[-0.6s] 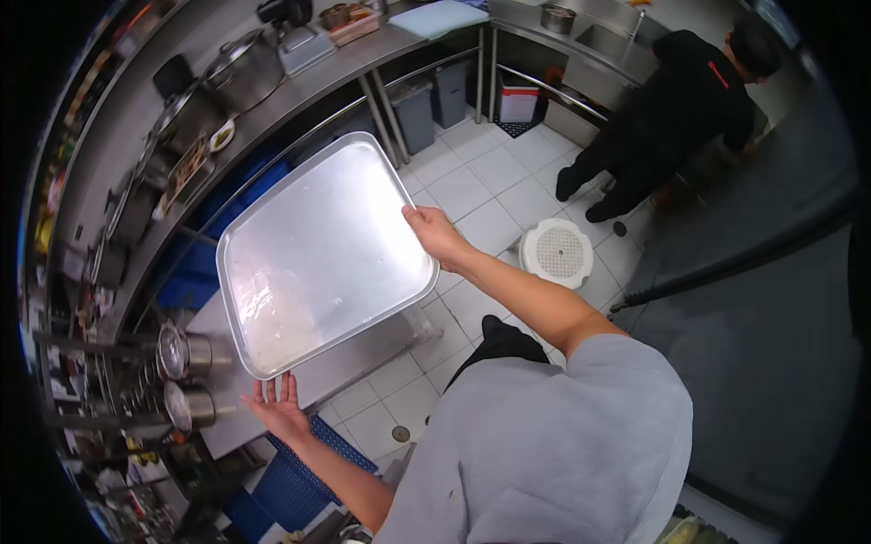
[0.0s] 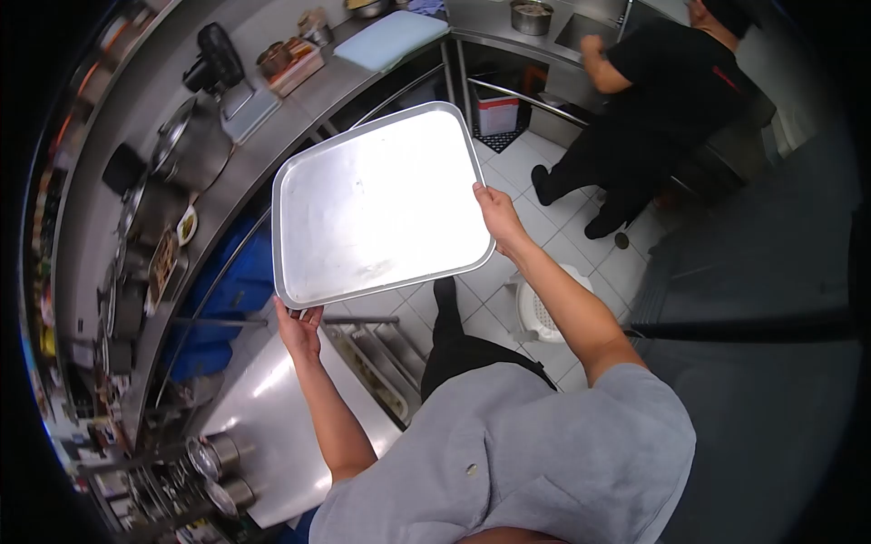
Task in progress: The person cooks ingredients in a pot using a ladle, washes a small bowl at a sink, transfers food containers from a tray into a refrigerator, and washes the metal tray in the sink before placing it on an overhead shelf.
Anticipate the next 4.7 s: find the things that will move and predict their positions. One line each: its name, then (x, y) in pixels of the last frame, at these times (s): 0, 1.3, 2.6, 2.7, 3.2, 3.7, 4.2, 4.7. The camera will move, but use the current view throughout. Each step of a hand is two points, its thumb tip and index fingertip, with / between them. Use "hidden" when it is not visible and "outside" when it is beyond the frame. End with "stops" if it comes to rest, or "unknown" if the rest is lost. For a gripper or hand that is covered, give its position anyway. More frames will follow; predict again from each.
rectangular metal tray: (382, 204) (584, 245) (636, 71) (636, 64) (629, 30) (621, 37) (623, 45) (645, 44)
left hand: (274, 298)/(290, 290) (505, 141)/(514, 157) (605, 71)/(602, 82) (627, 64)/(620, 75) (607, 28)/(607, 31) (584, 24)/(587, 26) (568, 13)/(577, 20) (590, 36)/(585, 41)
right hand: (477, 184)/(462, 196) (627, 356)/(612, 351) (670, 107)/(666, 106) (662, 92)/(659, 94) (651, 35)/(650, 45) (619, 27)/(613, 17) (658, 52)/(660, 57) (691, 57)/(692, 63)

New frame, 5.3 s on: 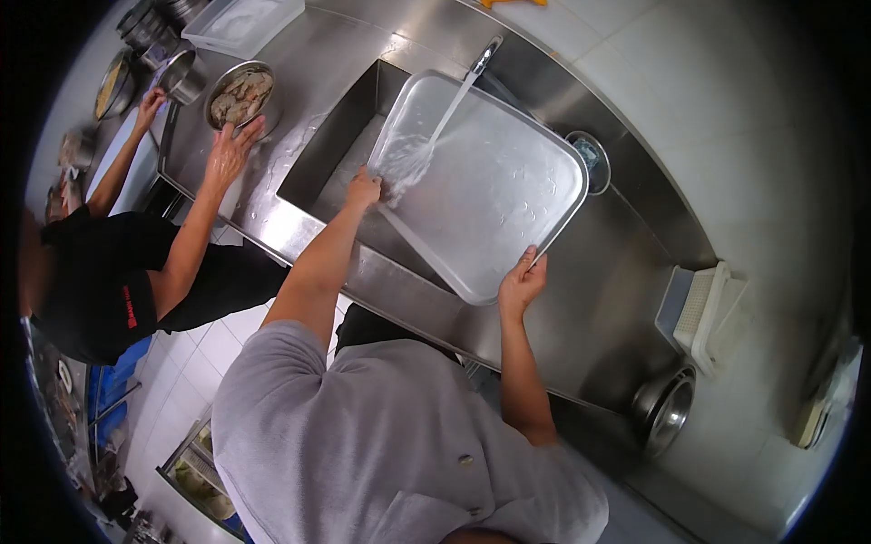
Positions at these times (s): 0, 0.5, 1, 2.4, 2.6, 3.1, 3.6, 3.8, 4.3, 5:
rectangular metal tray: (479, 184) (466, 146) (395, 141) (488, 203) (504, 209) (625, 285) outside hidden hidden hidden
left hand: (376, 175)/(364, 169) (332, 124)/(331, 116) (270, 121)/(270, 124) (438, 145)/(432, 154) (434, 117)/(429, 122) (456, 93)/(456, 79) (478, 214)/(483, 210) (495, 226)/(499, 227) (453, 253)/(460, 248) (586, 298)/(581, 292)
right hand: (534, 247)/(525, 255) (534, 220)/(520, 222) (473, 197)/(465, 206) (542, 252)/(545, 248) (558, 287)/(554, 290) (614, 416)/(632, 410) outside outside unknown

